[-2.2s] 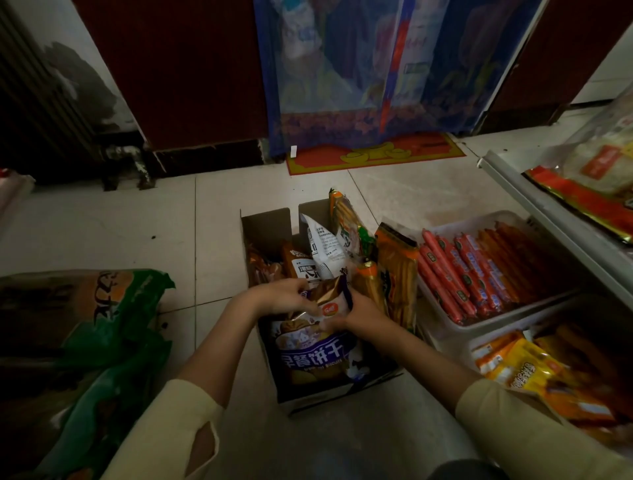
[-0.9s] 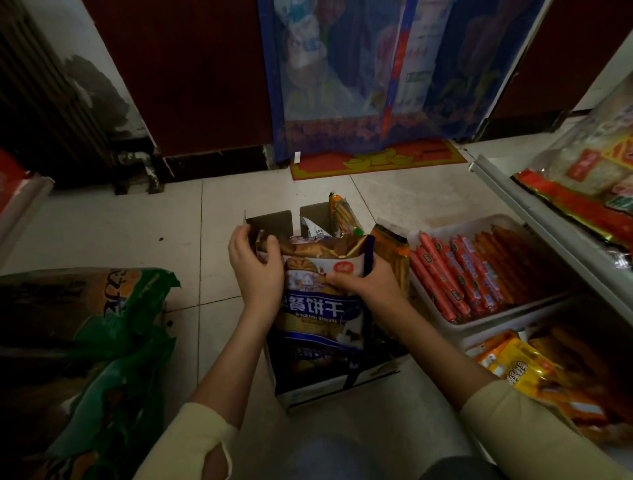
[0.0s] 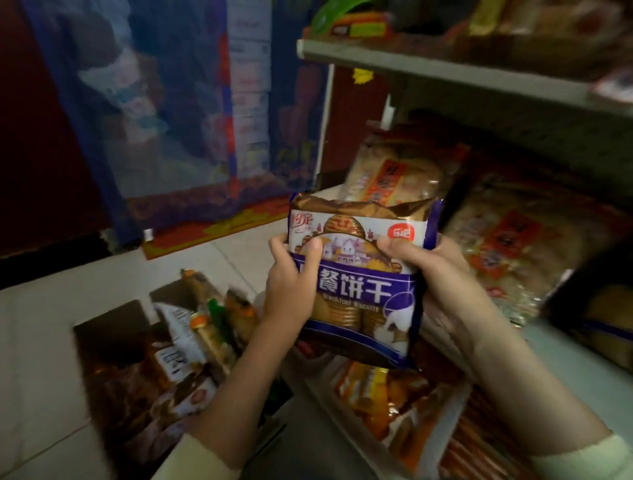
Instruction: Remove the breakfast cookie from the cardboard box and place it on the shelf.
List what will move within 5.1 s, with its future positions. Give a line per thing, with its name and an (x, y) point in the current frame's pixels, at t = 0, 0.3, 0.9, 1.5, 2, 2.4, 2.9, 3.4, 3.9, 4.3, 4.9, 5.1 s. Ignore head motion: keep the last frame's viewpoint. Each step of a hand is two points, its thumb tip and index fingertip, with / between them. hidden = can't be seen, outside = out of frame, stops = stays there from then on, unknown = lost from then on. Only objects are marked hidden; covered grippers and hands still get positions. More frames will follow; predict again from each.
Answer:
purple breakfast biscuit bag: (358, 279) (546, 271) outside outside outside hidden hidden hidden hidden hidden hidden hidden
purple breakfast biscuit bag: (178, 416) hidden hidden hidden hidden hidden (171, 447) (172, 450) (169, 453) (161, 460) (168, 439) (168, 435)
left hand: (314, 239)/(300, 236) (465, 219)/(434, 205) outside/(624, 256) outside/(618, 265) (620, 305)/(628, 274) (257, 294)/(259, 287) (128, 408)/(141, 391) (130, 424)/(145, 397) (120, 414)/(135, 398) (125, 428)/(134, 398) (120, 417)/(120, 381) (97, 398)/(75, 369)
right hand: (375, 246)/(376, 232) (590, 248)/(570, 228) outside outside outside (281, 319)/(271, 297) (162, 433)/(160, 379) (197, 434)/(189, 402) (205, 456)/(181, 420) (190, 467)/(175, 424) (159, 435)/(172, 392) (149, 432)/(165, 385)

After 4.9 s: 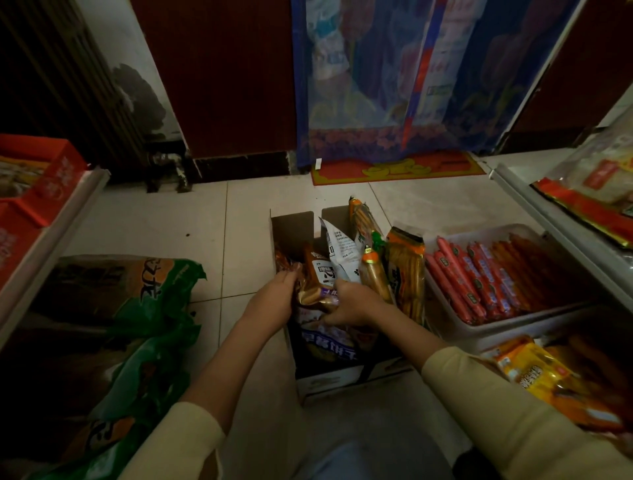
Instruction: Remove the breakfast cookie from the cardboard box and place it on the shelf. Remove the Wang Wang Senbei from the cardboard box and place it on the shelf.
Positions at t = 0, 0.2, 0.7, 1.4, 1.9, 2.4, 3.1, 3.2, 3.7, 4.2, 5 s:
purple breakfast biscuit bag: (329, 327) (330, 323) (353, 277) (560, 254) outside outside outside outside outside outside outside
left hand: (298, 294)/(302, 268) (291, 272)/(280, 245) (335, 234)/(323, 220) outside/(610, 162) outside unknown
right hand: (320, 320)/(332, 293) (315, 314)/(330, 286) (343, 261)/(360, 232) outside unknown

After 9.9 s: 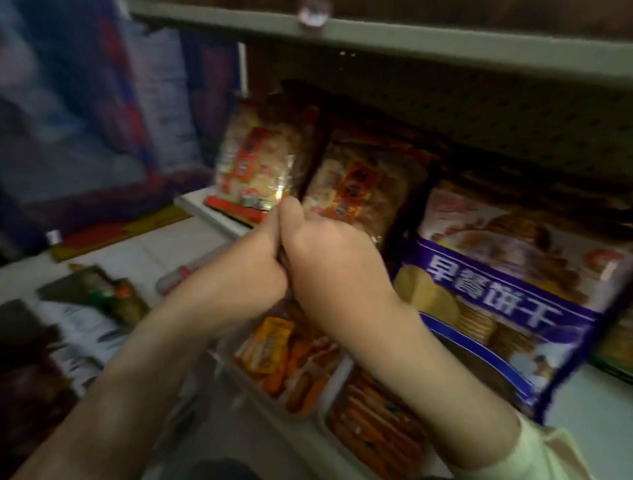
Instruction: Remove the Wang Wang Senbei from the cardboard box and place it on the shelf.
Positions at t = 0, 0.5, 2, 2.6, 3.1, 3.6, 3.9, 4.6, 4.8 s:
Wang Wang senbei pack: hidden (142, 349) (169, 243) (423, 230) outside outside outside outside outside

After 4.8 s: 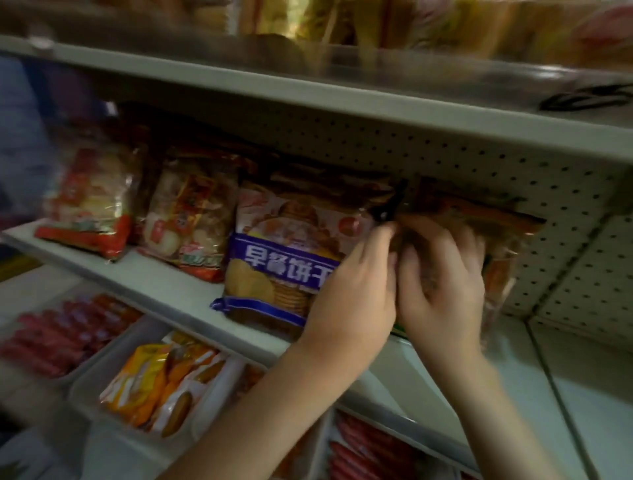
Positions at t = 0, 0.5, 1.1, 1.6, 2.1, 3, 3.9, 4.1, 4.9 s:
Wang Wang senbei pack: outside outside outside outside outside (105, 274) (293, 335) (322, 335) (485, 272)
left hand: (398, 250)/(402, 216) (43, 315)/(56, 309) outside outside outside (90, 234)/(90, 237) (338, 296)/(294, 269) (382, 303)/(343, 259) (497, 289)/(441, 256)
right hand: (408, 249)/(407, 214) (36, 325)/(24, 306) outside/(4, 393) outside outside (121, 242)/(128, 229) (310, 287)/(301, 271) (363, 307)/(338, 293) (535, 299)/(509, 276)

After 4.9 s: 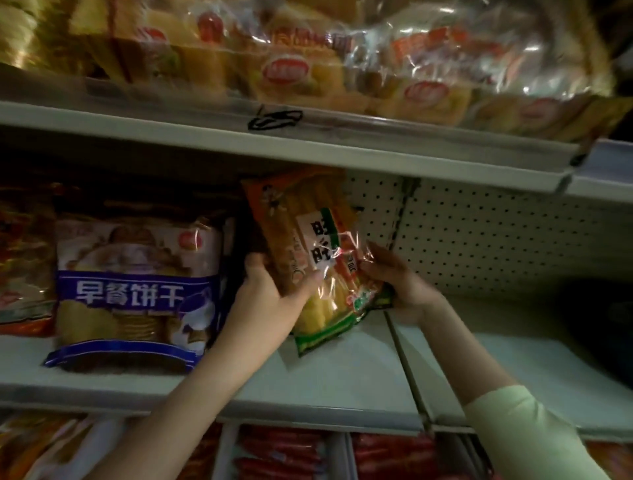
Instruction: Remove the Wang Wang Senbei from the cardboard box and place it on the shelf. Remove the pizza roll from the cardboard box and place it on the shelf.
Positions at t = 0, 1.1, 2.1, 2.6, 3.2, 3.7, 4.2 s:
Wang Wang senbei pack: (316, 257) (282, 296) hidden hidden hidden hidden hidden
left hand: (319, 269)/(282, 252) (256, 266)/(261, 240) outside outside outside outside outside
right hand: (358, 271)/(342, 257) (265, 268)/(278, 225) outside outside outside outside outside

